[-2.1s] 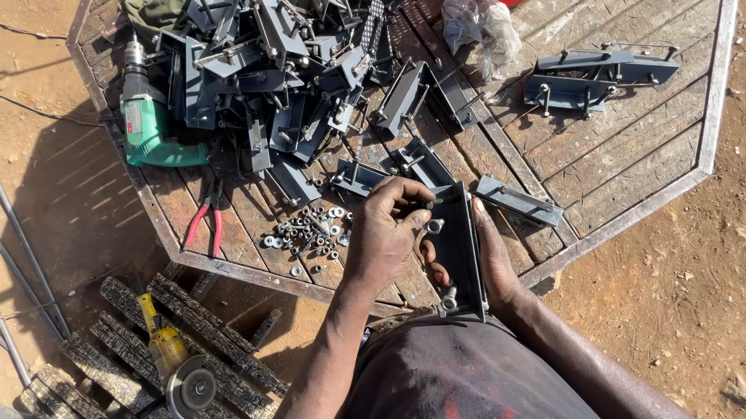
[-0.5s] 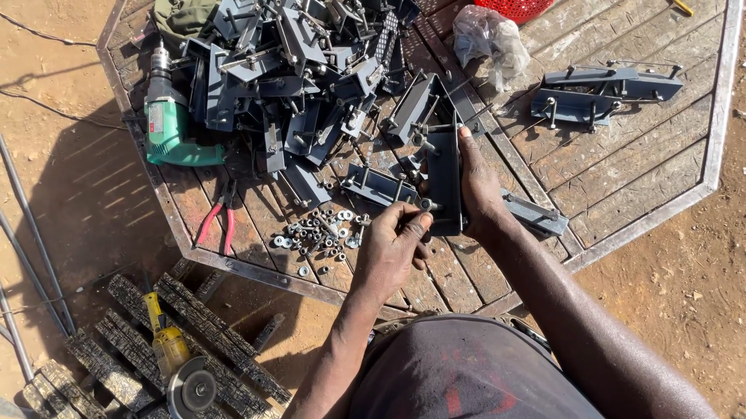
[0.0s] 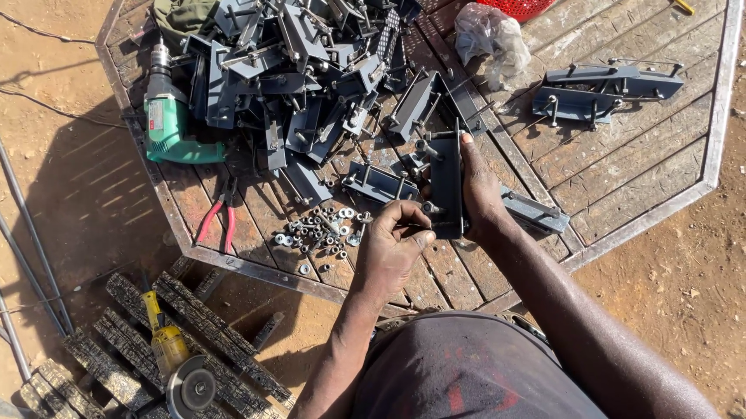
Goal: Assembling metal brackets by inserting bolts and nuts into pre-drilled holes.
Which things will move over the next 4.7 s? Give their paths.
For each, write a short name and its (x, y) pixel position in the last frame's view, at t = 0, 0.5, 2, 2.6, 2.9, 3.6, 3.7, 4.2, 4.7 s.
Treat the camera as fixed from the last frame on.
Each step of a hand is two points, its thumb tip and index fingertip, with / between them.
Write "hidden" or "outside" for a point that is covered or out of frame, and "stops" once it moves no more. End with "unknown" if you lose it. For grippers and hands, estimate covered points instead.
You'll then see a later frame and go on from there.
gray metal angle bracket with bolts: (445, 184) (451, 186) (459, 185) (461, 184) (457, 183) (460, 184) (456, 187) (440, 206) (439, 211)
left hand: (432, 233)/(425, 224) (430, 230)/(434, 229) (419, 229)/(430, 229) (424, 227)/(422, 221) (419, 221)/(419, 217) (428, 217)/(415, 208) (421, 229)/(430, 228) (413, 188)/(396, 175) (404, 197)/(405, 177)
right hand: (465, 133)/(426, 161) (473, 136)/(434, 164) (465, 148)/(455, 166) (466, 145)/(451, 170) (462, 147)/(449, 169) (462, 148)/(448, 168) (459, 152)/(447, 174) (436, 170)/(434, 181) (436, 176)/(432, 192)

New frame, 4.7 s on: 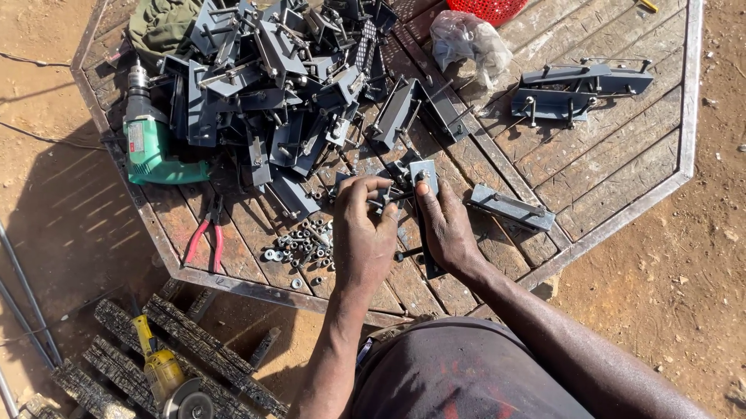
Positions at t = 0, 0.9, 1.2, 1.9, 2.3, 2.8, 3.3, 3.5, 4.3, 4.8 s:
gray metal angle bracket with bolts: (427, 216) (426, 216) (427, 221) (438, 217) (455, 219) (578, 112) (588, 141) stops
gray metal angle bracket with bolts: (512, 208) (512, 208) (512, 208) (512, 208) (512, 208) (512, 208) (512, 208) (507, 198) (495, 236) (450, 256)
left hand: (389, 206)/(388, 186) (385, 205)/(394, 194) (389, 211)/(403, 209) (404, 204)/(411, 193) (432, 217)/(456, 215) (379, 228)/(394, 220) (382, 244)/(397, 237) (391, 248)/(405, 242) (410, 245)/(425, 239) (423, 222)/(434, 212)
right hand: (420, 183)/(417, 199) (421, 183)/(418, 198) (422, 188)/(418, 203) (433, 184)/(431, 203) (462, 184)/(449, 203) (670, 96)/(655, 96) (498, 227)/(503, 191) (513, 219)/(513, 189) (512, 233)/(482, 209) (455, 244)/(444, 215)

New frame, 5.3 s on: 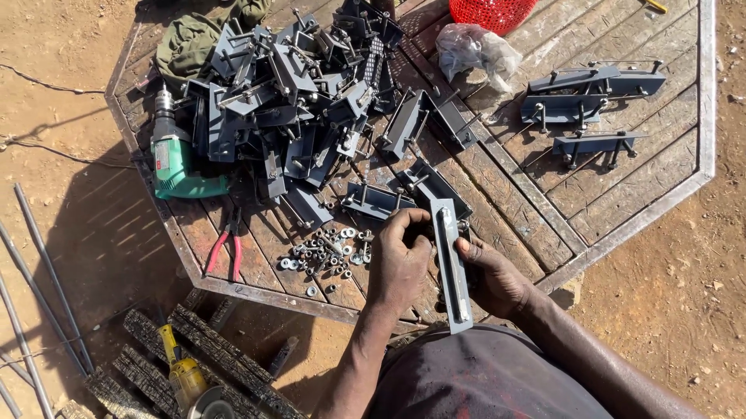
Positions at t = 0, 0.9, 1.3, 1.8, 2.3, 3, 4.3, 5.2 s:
gray metal angle bracket with bolts: (451, 265) (459, 236) (464, 231) (465, 220) (472, 210) (476, 210) (454, 234) (463, 225)
left hand: (420, 238)/(429, 219) (413, 235)/(425, 201) (408, 223)/(411, 184) (435, 252)/(452, 248) (447, 254)/(454, 225) (452, 252)/(448, 227) (462, 259)/(447, 250) (444, 272)/(459, 260)
right hand: (452, 243)/(449, 246) (456, 227)/(451, 234) (458, 223)/(455, 231) (471, 202)/(450, 218) (484, 202)/(455, 213) (480, 200)/(453, 213) (444, 230)/(439, 218) (449, 229)/(448, 221)

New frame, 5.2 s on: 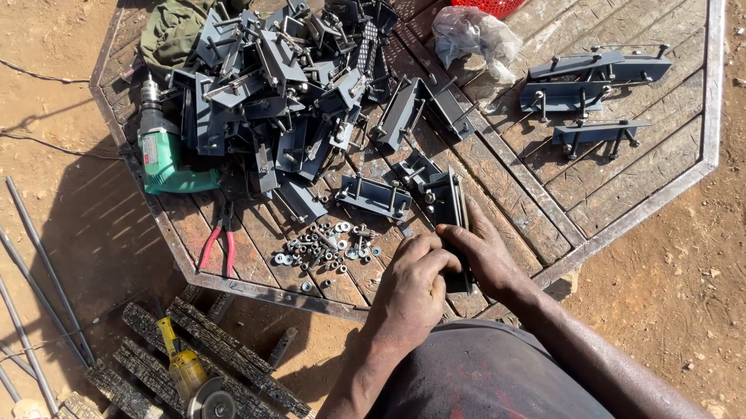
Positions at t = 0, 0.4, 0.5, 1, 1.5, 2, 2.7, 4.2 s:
gray metal angle bracket with bolts: (451, 230) (450, 226) (448, 227) (446, 232) (446, 236) (446, 249) (441, 249) (440, 246)
left hand: (436, 273)/(451, 260) (449, 261)/(436, 239) (441, 263)/(437, 260) (447, 263)/(436, 248) (438, 263)/(450, 249) (411, 207)/(407, 199) (405, 207)/(408, 207) (407, 209)/(401, 202)
right hand: (442, 228)/(441, 219) (440, 225)/(437, 192) (438, 226)/(434, 199) (441, 224)/(446, 180) (448, 229)/(449, 180) (436, 241)/(438, 190) (427, 250)/(425, 190) (428, 247)/(426, 186)

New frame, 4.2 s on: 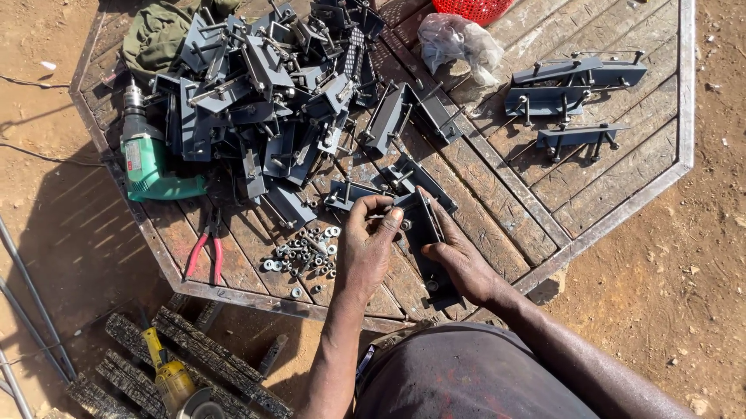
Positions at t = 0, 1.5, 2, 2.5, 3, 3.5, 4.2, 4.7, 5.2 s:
gray metal angle bracket with bolts: (429, 249) (455, 225) (453, 225) (452, 231) (582, 132) (604, 97) stops
gray metal angle bracket with bolts: (435, 115) (435, 115) (435, 115) (435, 115) (435, 115) (422, 111) (475, 108) (494, 173) (460, 211)
left hand: (396, 213)/(390, 206) (436, 276)/(439, 266) (431, 280)/(440, 259) (420, 269)/(434, 265) (368, 222)/(375, 214) (350, 214)/(355, 205) (307, 259)/(306, 253) (323, 266)/(320, 256) (360, 269)/(355, 262)
right hand: (418, 250)/(414, 190) (452, 221)/(469, 178) (455, 220)/(466, 175) (450, 217)/(460, 177) (572, 105)/(609, 111) (415, 119)/(417, 102) (469, 109)/(471, 100) (513, 165)/(518, 181) (452, 180)/(437, 199)

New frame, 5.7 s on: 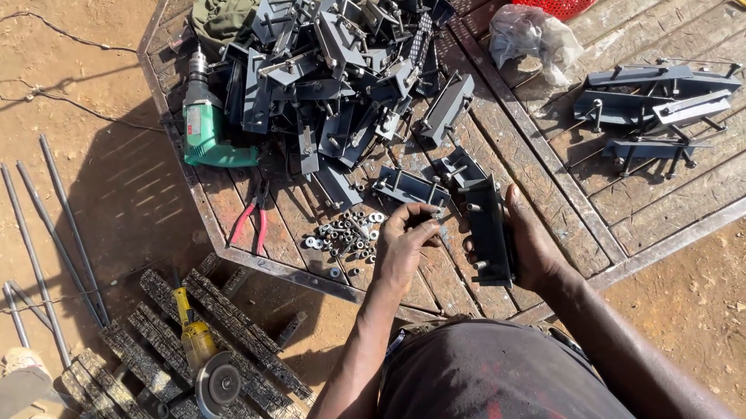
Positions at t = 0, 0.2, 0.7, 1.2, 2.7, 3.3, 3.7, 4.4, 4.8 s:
gray metal angle bracket with bolts: (490, 230) (484, 241) (483, 243) (482, 243) stops
left hand: (438, 224)/(436, 208) (454, 213)/(451, 201) (450, 206)/(450, 204) (450, 210)/(449, 205) (445, 217)/(445, 204) (445, 214)/(444, 204) (444, 208)/(439, 198) (445, 216)/(443, 205) (435, 201)/(443, 209)
right hand: (511, 182)/(462, 212) (502, 192)/(460, 225) (498, 194)/(462, 237) (494, 199)/(465, 236) (487, 197)/(459, 241) (488, 207)/(462, 242) (486, 200)/(459, 239) (488, 196)/(460, 240) (484, 201)/(457, 242)

